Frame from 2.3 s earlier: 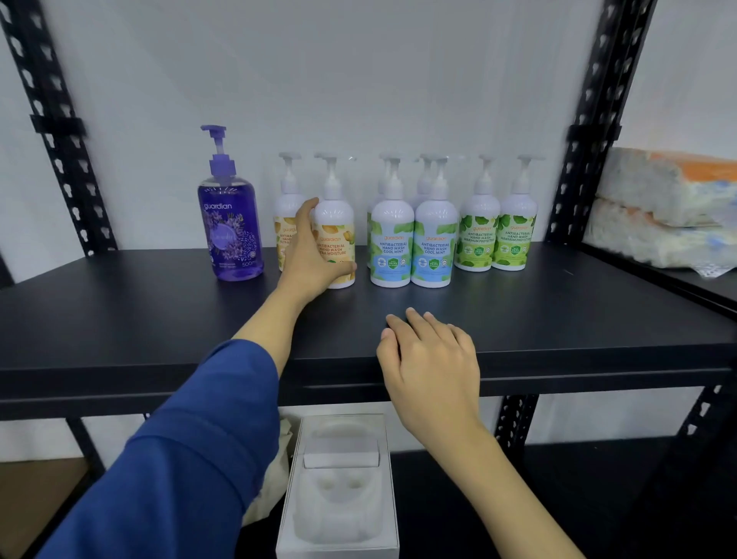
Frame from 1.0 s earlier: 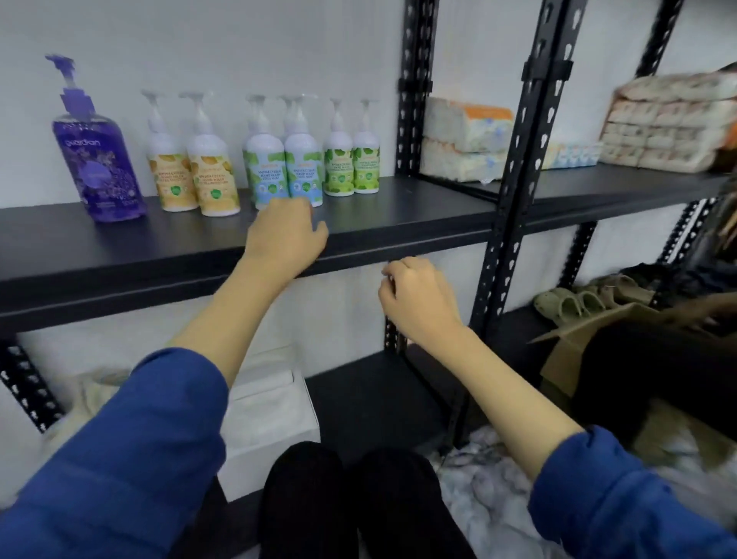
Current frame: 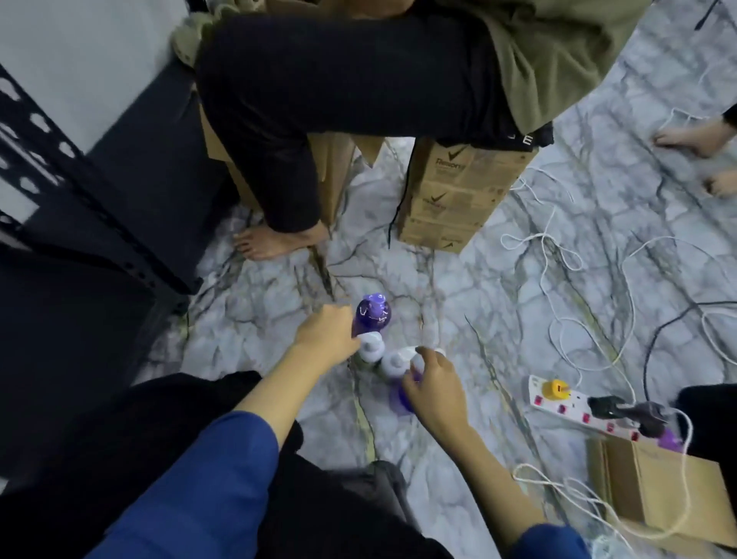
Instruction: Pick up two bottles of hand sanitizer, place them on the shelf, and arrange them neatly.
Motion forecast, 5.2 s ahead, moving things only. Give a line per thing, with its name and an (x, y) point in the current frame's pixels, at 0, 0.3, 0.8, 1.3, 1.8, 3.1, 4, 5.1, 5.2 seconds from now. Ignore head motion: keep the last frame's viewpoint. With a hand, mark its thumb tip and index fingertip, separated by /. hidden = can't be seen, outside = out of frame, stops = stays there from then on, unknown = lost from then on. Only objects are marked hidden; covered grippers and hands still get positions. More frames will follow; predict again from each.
white pump bottle with green label: (368, 349) (371, 343) (345, 346) (337, 353) (340, 354) (23, 172) hidden hidden hidden
white pump bottle with green label: (395, 364) (395, 364) (370, 361) (369, 374) (369, 370) (191, 182) hidden hidden hidden
left hand: (355, 336)/(349, 323) (367, 354)/(366, 335) (345, 354)/(349, 337) (347, 364)/(330, 338) (342, 366)/(341, 339) (85, 164)/outside unknown
right hand: (407, 367)/(415, 352) (395, 387)/(401, 366) (373, 369)/(375, 358) (353, 388)/(377, 357) (346, 376)/(360, 368) (164, 164)/(228, 101) unknown

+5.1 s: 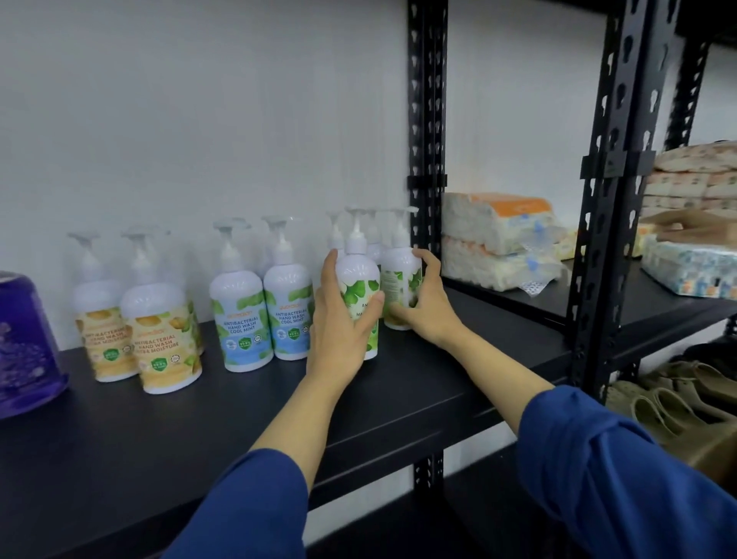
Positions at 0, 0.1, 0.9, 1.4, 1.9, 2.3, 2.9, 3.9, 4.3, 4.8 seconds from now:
left hand: (380, 290)/(334, 246) (377, 289)/(333, 246) (376, 291)/(332, 247) (376, 291)/(333, 247) (381, 291)/(339, 246) (379, 280)/(334, 249) (385, 324)/(338, 254) (386, 325)/(332, 261) stops
right hand: (381, 308)/(407, 250) (380, 308)/(406, 250) (385, 318)/(407, 252) (383, 322)/(403, 251) (408, 359)/(409, 337) (445, 374)/(428, 364) stops

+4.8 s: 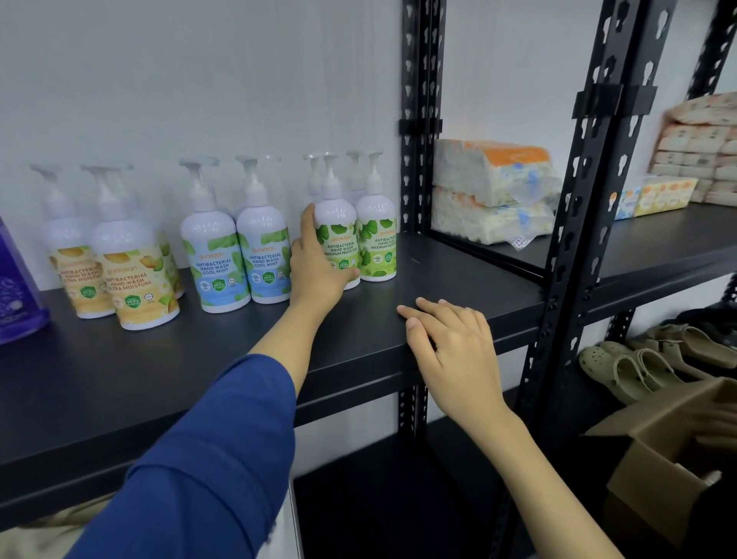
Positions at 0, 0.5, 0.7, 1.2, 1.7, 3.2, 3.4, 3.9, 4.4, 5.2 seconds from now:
purple pump bottle: hidden hidden hidden hidden hidden outside outside outside hidden (563, 424)
left hand: (359, 271)/(312, 204) (345, 285)/(329, 267) (355, 306)/(347, 297) (563, 495)/(551, 460) outside outside outside unknown
right hand: (417, 316)/(403, 311) (409, 317)/(400, 309) (434, 331)/(424, 327) outside outside outside outside unknown

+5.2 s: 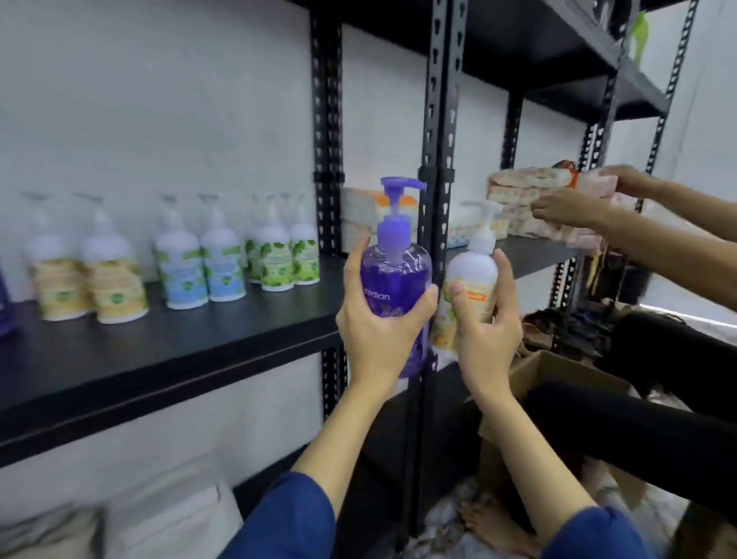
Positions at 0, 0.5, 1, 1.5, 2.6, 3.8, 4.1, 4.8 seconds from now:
purple pump bottle: (396, 294) (129, 258) outside outside outside outside outside outside
white pump bottle with yellow label: (466, 294) (236, 256) (24, 276) (12, 283) (7, 277) (15, 278) (13, 281) (32, 275)
left hand: (442, 289)/(374, 234) (181, 245)/(76, 196) outside outside outside outside outside outside
right hand: (455, 283)/(492, 252) (223, 246)/(257, 217) outside/(46, 228) outside/(35, 245) outside/(31, 237) outside/(36, 246) outside/(37, 245) (37, 296)/(42, 245)

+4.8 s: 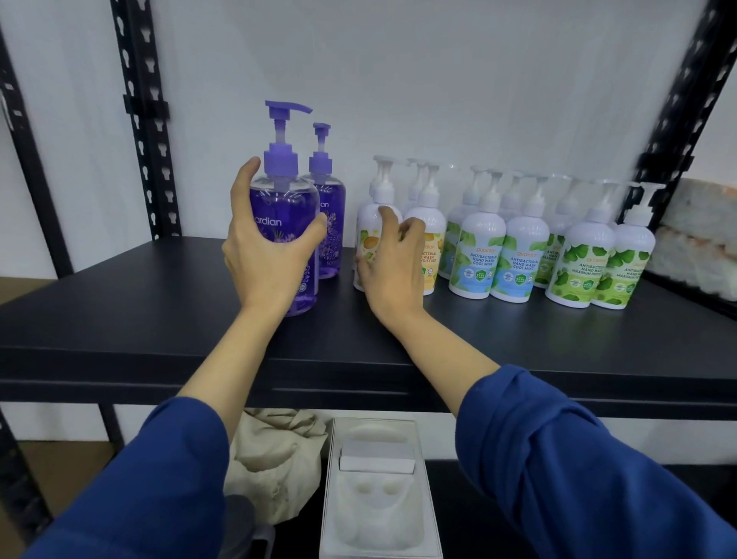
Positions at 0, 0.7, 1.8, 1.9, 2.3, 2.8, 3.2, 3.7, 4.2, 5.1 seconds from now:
purple pump bottle: (282, 228) (278, 228) (248, 212) (247, 213) (251, 213) (259, 213) (262, 213) (262, 212) (265, 214) (308, 249)
left hand: (321, 212)/(255, 159) (317, 212)/(249, 161) (279, 200)/(229, 157) (286, 213)/(218, 157) (276, 247)/(229, 179) (279, 250)/(238, 176) (284, 250)/(235, 175) (287, 248)/(235, 175) (287, 248)/(252, 208) (619, 385)/(583, 362)
right hand: (367, 253)/(382, 208) (368, 272)/(386, 226) (268, 327)/(280, 304) (266, 327)/(279, 303) (265, 326)/(279, 308) (267, 326)/(279, 308) (266, 326)/(280, 309) (267, 325)/(281, 311) (268, 323)/(283, 314) outside

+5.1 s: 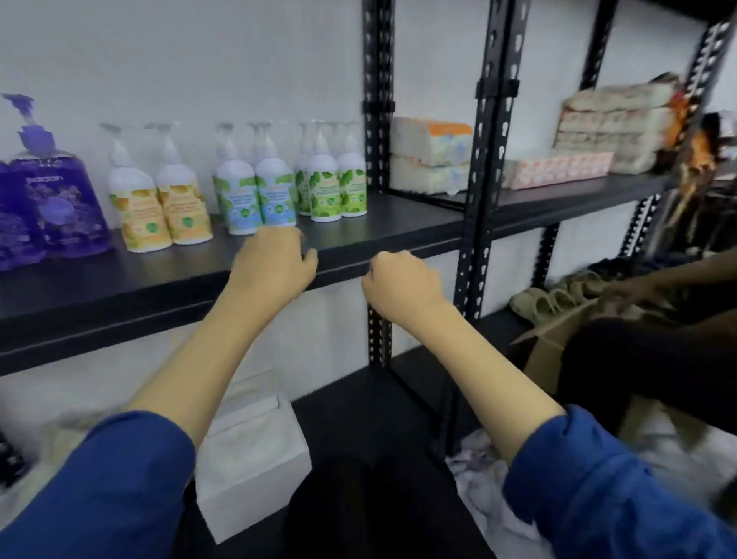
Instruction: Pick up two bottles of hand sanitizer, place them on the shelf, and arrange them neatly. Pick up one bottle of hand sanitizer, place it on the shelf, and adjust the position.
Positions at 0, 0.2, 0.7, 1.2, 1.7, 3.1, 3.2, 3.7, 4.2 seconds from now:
purple pump bottle: hidden hidden outside outside outside (626, 320) (588, 292) (349, 205) (102, 190)
left hand: (309, 247)/(297, 244) (408, 294)/(401, 285) (585, 443)/(582, 424) (593, 500)/(587, 488) (571, 513)/(566, 506) (533, 310)/(510, 299) (494, 281)/(472, 270) (252, 244)/(229, 234) (23, 298)/outside
right hand: (381, 273)/(387, 285) (465, 319)/(476, 333) (589, 494)/(595, 498) outside outside (591, 311)/(700, 281) (555, 286)/(652, 248) (321, 206)/(380, 154) (63, 185)/(126, 139)

